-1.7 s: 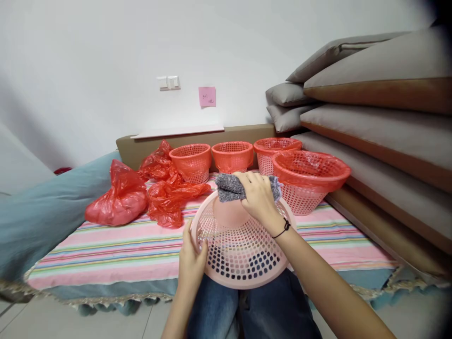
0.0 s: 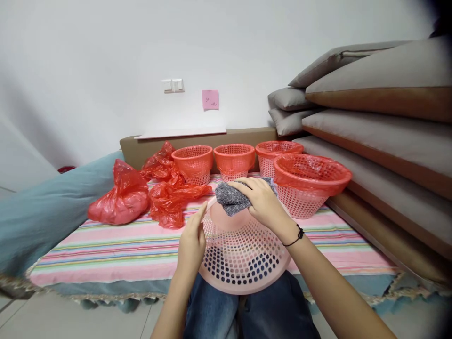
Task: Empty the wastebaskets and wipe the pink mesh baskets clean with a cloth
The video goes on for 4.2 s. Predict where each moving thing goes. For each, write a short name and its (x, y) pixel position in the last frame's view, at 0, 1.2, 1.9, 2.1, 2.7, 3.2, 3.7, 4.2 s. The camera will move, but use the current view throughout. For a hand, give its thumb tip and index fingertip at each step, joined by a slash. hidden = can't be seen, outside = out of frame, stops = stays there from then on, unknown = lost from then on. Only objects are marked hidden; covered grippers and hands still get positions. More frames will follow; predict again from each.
pink mesh wastebasket without liner: (244, 243) (248, 238) (253, 240) (250, 239) (246, 233) (246, 226) (244, 225) (248, 222)
grey cleaning cloth: (240, 195) (256, 191) (241, 196) (267, 195) (292, 244) (295, 250) (336, 256) (254, 236)
left hand: (201, 225)/(206, 203) (204, 238)/(206, 217) (208, 238)/(214, 218) (206, 240)/(212, 223) (203, 240)/(205, 224) (211, 237)/(203, 215) (214, 241)/(200, 225) (218, 242)/(205, 225)
right hand: (251, 198)/(229, 183) (257, 195)/(246, 178) (244, 198)/(229, 185) (269, 201)/(263, 181) (286, 239)/(299, 233) (288, 246)/(300, 233) (326, 256)/(335, 243) (259, 260)/(247, 232)

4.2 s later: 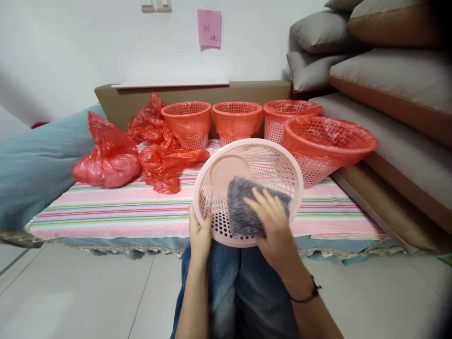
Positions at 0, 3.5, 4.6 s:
pink mesh wastebasket without liner: (247, 191) (253, 206) (255, 205)
grey cleaning cloth: (253, 207) (229, 195) (229, 198)
left hand: (212, 211)/(198, 193) (256, 171)/(260, 166) (272, 172)/(266, 166)
right hand: (257, 230)/(246, 203) (223, 203)/(224, 190) (222, 207)/(221, 192)

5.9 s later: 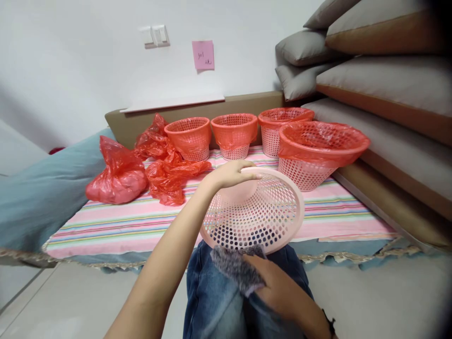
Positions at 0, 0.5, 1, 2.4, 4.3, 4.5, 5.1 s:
pink mesh wastebasket without liner: (253, 211) (254, 212) (255, 211) (255, 209) (263, 208) stops
grey cleaning cloth: (239, 266) (231, 229) (227, 206) (265, 256) hidden (251, 209) (263, 237)
left hand: (264, 176)/(259, 174) (266, 177)/(262, 175) (265, 176)/(264, 172) (259, 175)/(261, 174) (274, 174)/(277, 171) stops

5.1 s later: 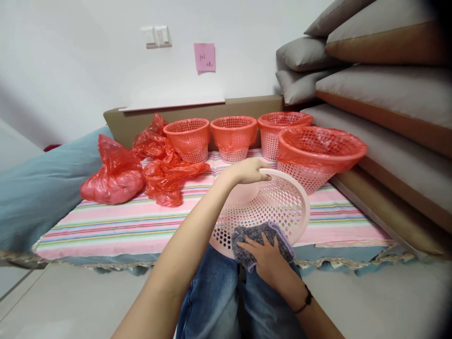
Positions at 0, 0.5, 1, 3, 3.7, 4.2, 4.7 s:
pink mesh wastebasket without liner: (259, 212) (259, 213) (258, 213) (252, 215) (255, 209) (251, 215) (247, 221)
grey cleaning cloth: (260, 242) (268, 264) (267, 268) hidden (247, 228) (242, 205) (232, 203)
left hand: (270, 180)/(274, 177) (270, 180)/(274, 177) (269, 179)/(272, 178) (260, 173)/(258, 176) (256, 166)/(252, 175) unknown
right hand: (260, 260)/(237, 242) (267, 297)/(240, 266) (264, 298)/(238, 271) unknown

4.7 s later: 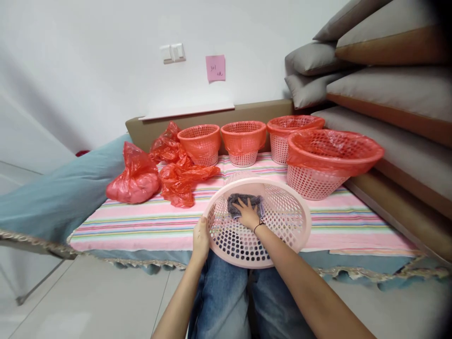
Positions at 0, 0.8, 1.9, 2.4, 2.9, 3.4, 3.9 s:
pink mesh wastebasket without liner: (257, 221) (260, 221) (260, 212) (261, 212) (257, 214) (255, 214) (251, 214)
grey cleaning cloth: (242, 204) hidden (267, 243) (249, 223) (238, 210) (250, 251) (253, 261)
left hand: (205, 215)/(214, 206) (244, 187)/(247, 179) (243, 179)/(236, 187) (243, 180)/(237, 187) (232, 185)/(228, 191) (217, 200)/(213, 188) (210, 230)/(207, 223)

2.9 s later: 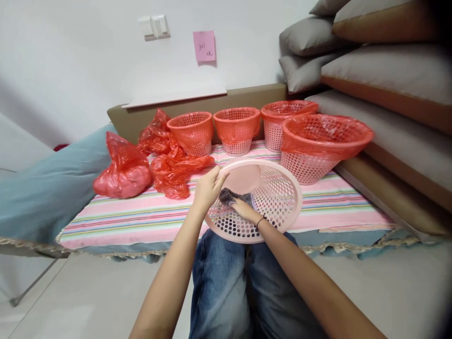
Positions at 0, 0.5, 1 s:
grey cleaning cloth: (233, 199) (246, 236) (249, 245)
left hand: (227, 173)/(223, 180) (213, 189)/(208, 177) (207, 220)/(203, 213)
right hand: (229, 202)/(223, 193) (245, 261)/(227, 242) (252, 273)/(229, 251)

